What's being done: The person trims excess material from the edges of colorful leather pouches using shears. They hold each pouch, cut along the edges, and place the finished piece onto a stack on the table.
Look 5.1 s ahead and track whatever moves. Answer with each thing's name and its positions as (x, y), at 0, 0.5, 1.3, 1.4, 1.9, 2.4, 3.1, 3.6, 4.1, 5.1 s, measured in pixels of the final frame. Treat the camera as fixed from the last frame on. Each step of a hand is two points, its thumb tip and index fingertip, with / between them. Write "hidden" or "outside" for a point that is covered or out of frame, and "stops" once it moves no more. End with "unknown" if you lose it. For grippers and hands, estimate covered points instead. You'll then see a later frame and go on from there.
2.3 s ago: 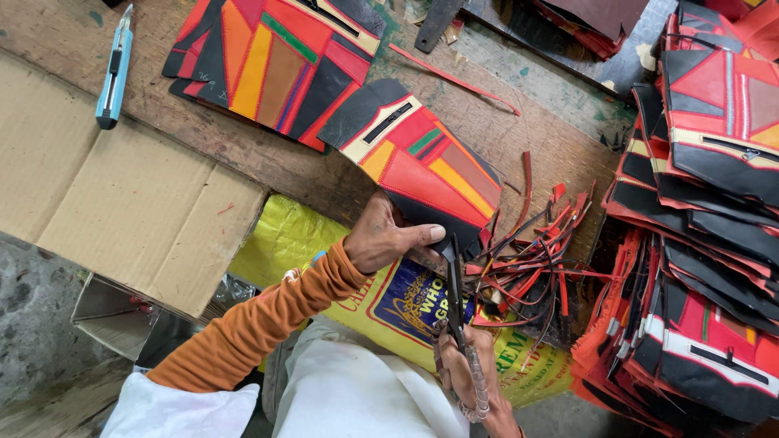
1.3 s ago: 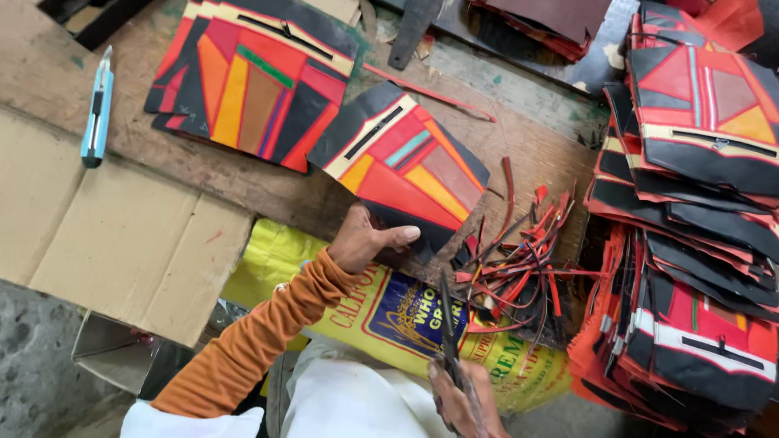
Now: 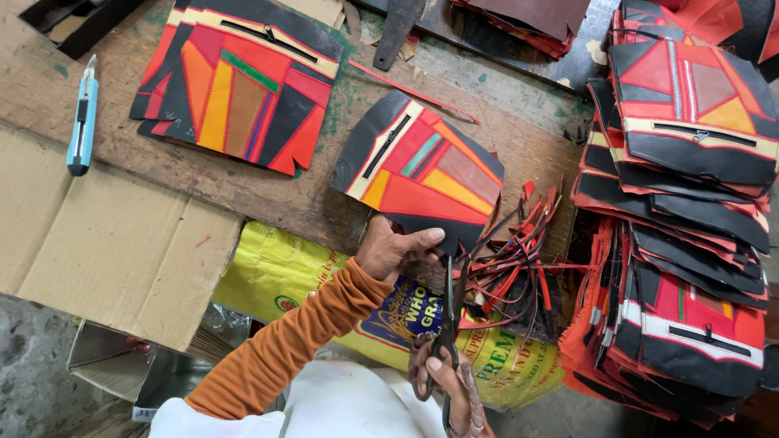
black metal shears: (448, 326) (453, 325) (454, 327) (455, 325) (519, 300) (506, 265) (486, 280) (499, 258) (495, 247) (445, 297)
patchwork leather pouch with green stripe: (426, 173) (427, 177) (431, 179) (431, 173) (447, 176) (425, 158) (408, 137) (434, 160) (422, 161) (410, 164)
left hand: (436, 234)/(436, 217) (439, 237)/(442, 221) (439, 237)/(441, 222) (436, 229)/(440, 219) (434, 214)/(439, 215) (436, 212)/(441, 202) (345, 169)/(328, 150) (386, 188)/(382, 169) (430, 212)/(428, 188) (433, 232)/(429, 198)
right hand: (431, 360)/(425, 365) (435, 340)/(433, 356) (433, 338)/(429, 364) (432, 346)/(426, 367) (478, 317)/(467, 310) (462, 277)/(459, 275) (456, 303)/(455, 304) (482, 258)/(464, 272) (453, 264)/(456, 273) (426, 307)/(423, 316)

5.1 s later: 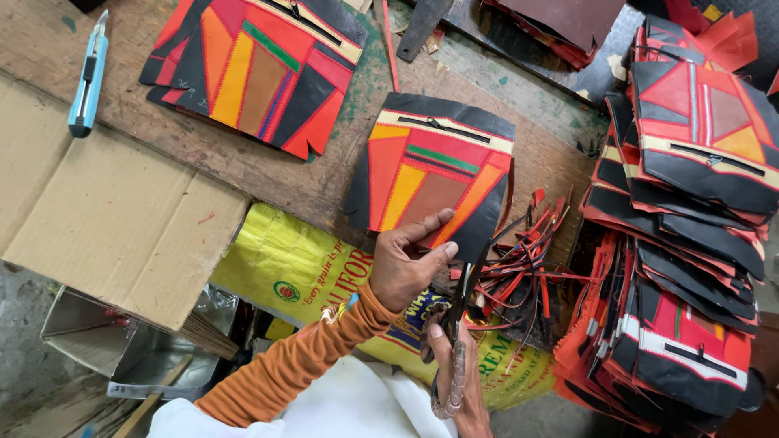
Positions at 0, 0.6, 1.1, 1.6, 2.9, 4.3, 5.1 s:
black metal shears: (455, 316) (459, 306) (461, 304) (464, 299) (467, 301) (468, 306) (467, 309)
patchwork leather pouch with green stripe: (436, 176) (438, 170) (442, 172) (442, 172) (445, 174) (463, 174) (451, 166)
left hand: (453, 250)/(451, 214) (458, 240)/(458, 204) (460, 243)/(461, 209) (462, 246)/(462, 211) (460, 243)/(460, 208) (462, 245)/(474, 210) (460, 231)/(468, 198)
right hand: (435, 325)/(430, 333) (439, 315)/(438, 318) (440, 313)/(437, 318) (443, 307)/(443, 310) (450, 325)/(444, 327) (454, 336)/(448, 335) (454, 337)/(447, 341)

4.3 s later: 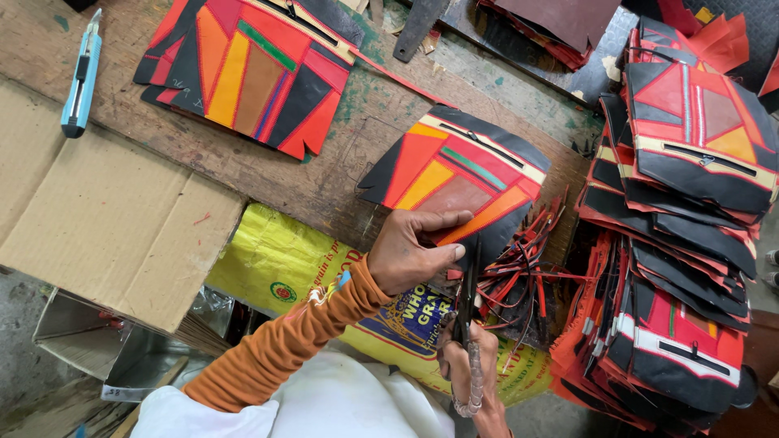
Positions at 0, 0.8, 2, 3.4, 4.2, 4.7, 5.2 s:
black metal shears: (465, 314) (464, 317) (455, 316) (437, 336) (411, 311) (411, 303) (417, 306)
patchwork leather pouch with green stripe: (460, 183) (448, 174) (437, 168) (432, 163) (434, 172) stops
left hand: (460, 254)/(472, 219) (458, 240)/(465, 207) (472, 334)/(441, 225) (396, 192)/(401, 187) (394, 238)/(404, 197) (400, 243)/(407, 201) (404, 235)/(413, 214)
right hand: (452, 345)/(446, 343) (451, 345)/(445, 349) (437, 335)/(433, 356) (418, 352)/(418, 367) (395, 324)/(396, 332) (396, 320)/(396, 325) (408, 331)/(404, 333)

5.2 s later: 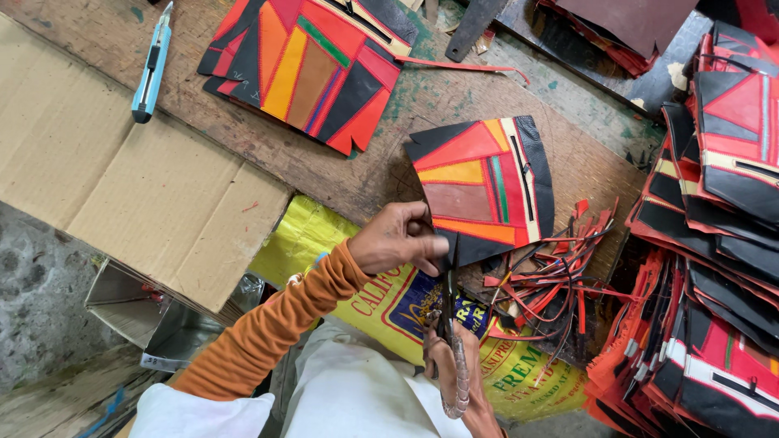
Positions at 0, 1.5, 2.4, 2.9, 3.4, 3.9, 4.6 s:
black metal shears: (447, 319) (451, 328) (459, 325) stops
patchwork leather pouch with green stripe: (481, 190) (481, 200) (478, 206) (475, 204) stops
left hand: (440, 247)/(451, 227) (448, 276)/(452, 271) (455, 281)/(454, 279) (454, 284)/(455, 283) (455, 285)/(456, 284) (456, 285)/(456, 286) (459, 289)/(457, 290)
right hand: (435, 343)/(431, 345) (437, 349)/(432, 356) (449, 353)/(443, 354) (449, 356)/(442, 357) stops

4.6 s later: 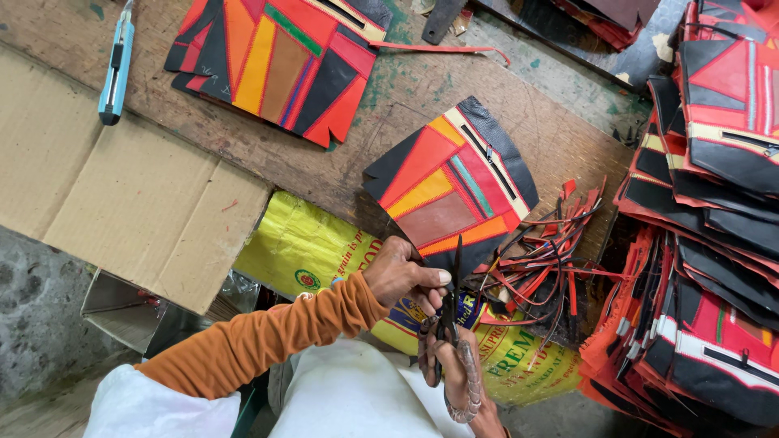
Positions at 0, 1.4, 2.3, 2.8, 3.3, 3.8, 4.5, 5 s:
black metal shears: (448, 316) (452, 327) (497, 334) (520, 267) (533, 234) (524, 221) (552, 273) (581, 271)
patchwork leather pouch with green stripe: (453, 186) (467, 168) (467, 168) (480, 170) (458, 146) (438, 135) (295, 46) (287, 30)
left hand: (445, 275)/(443, 277) (451, 277)/(445, 265) (424, 217)/(417, 189) (439, 165)/(422, 103) (418, 159)/(439, 114) (396, 145)/(406, 63) (284, 43)/outside (687, 111)/(671, 100)
right hand: (437, 342)/(429, 349) (436, 337)/(435, 366) (473, 345)/(474, 368) (492, 270)/(489, 274) (510, 244)/(503, 265) (483, 233)/(487, 252) (526, 287)/(512, 294) (549, 259)/(541, 268)

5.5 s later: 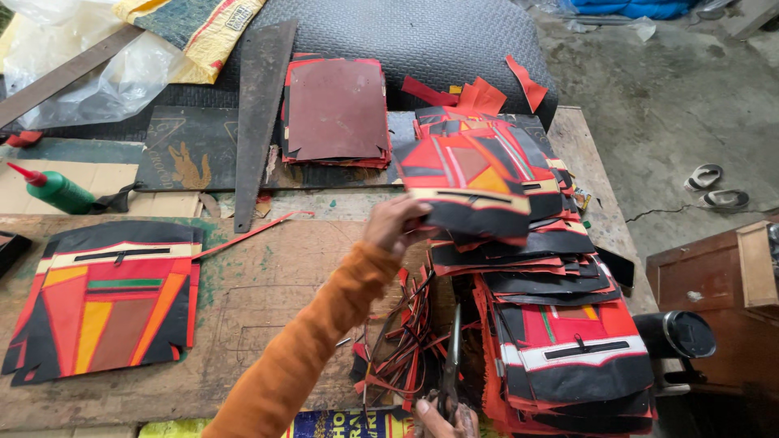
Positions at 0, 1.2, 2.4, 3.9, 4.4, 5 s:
black metal shears: (449, 383) (437, 366) (353, 419) (362, 417) (364, 427) (353, 430)
patchwork leather pouch with white stripe: (465, 185) (273, 295) (251, 318) (249, 322) (260, 325) (256, 313)
left hand: (425, 203)/(426, 202) (298, 337)/(290, 312) (293, 361)/(294, 349) (290, 358)/(285, 344) (268, 357)/(269, 350) (271, 389)/(275, 348)
right hand: (417, 394)/(424, 403) (410, 395)/(405, 392) outside outside outside outside

